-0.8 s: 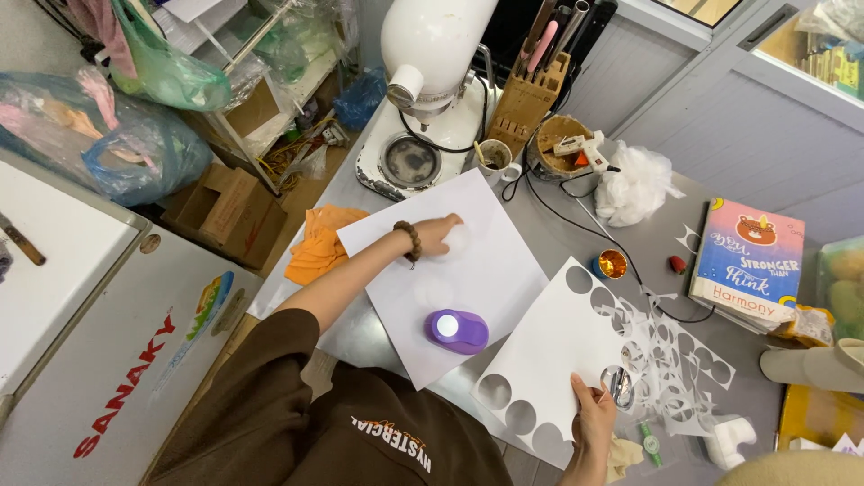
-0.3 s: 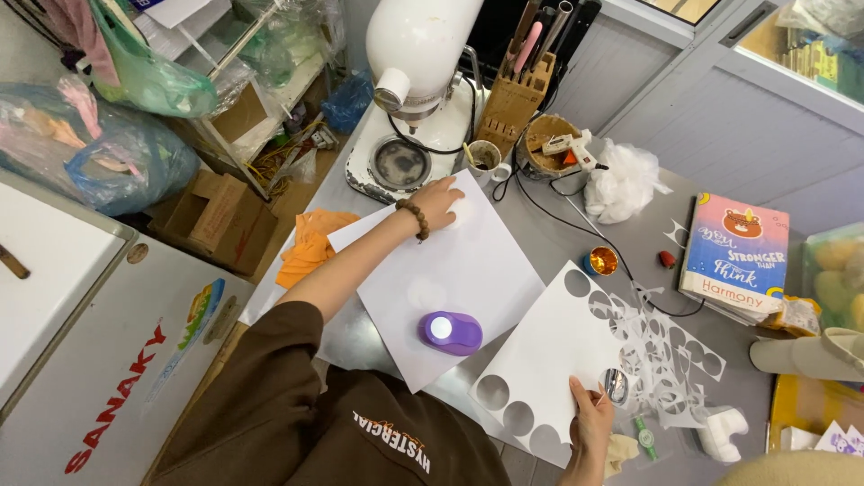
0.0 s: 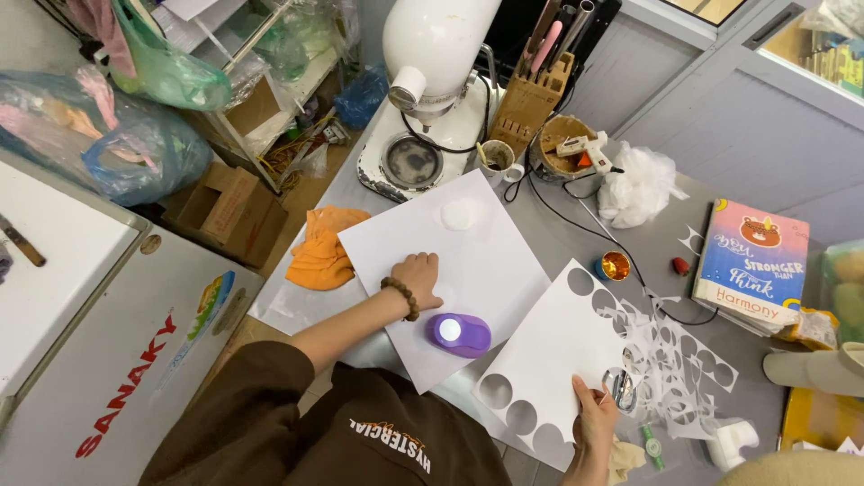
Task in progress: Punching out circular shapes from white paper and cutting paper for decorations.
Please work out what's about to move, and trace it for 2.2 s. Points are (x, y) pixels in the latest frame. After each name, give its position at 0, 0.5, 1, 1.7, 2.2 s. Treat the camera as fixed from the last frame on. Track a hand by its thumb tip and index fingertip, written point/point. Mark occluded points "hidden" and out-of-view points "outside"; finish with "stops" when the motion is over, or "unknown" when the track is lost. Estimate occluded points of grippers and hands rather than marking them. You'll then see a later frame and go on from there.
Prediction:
purple circle paper punch: (460, 333) (460, 333) (460, 333) (460, 311) (456, 305)
white paper sheet with circular holes along its edges: (558, 362) (553, 365) (551, 365) (533, 364) (514, 362)
white paper circle: (437, 293) (456, 218) hidden hidden hidden
left hand: (436, 300)/(428, 269) (447, 240)/(449, 228) (443, 207)/(436, 191) (464, 327)/(461, 293) (457, 322)/(463, 289)
right hand: (580, 381)/(583, 377) (577, 384)/(576, 385) (578, 387)/(577, 389) (553, 383)/(557, 387) (534, 378)/(538, 372)

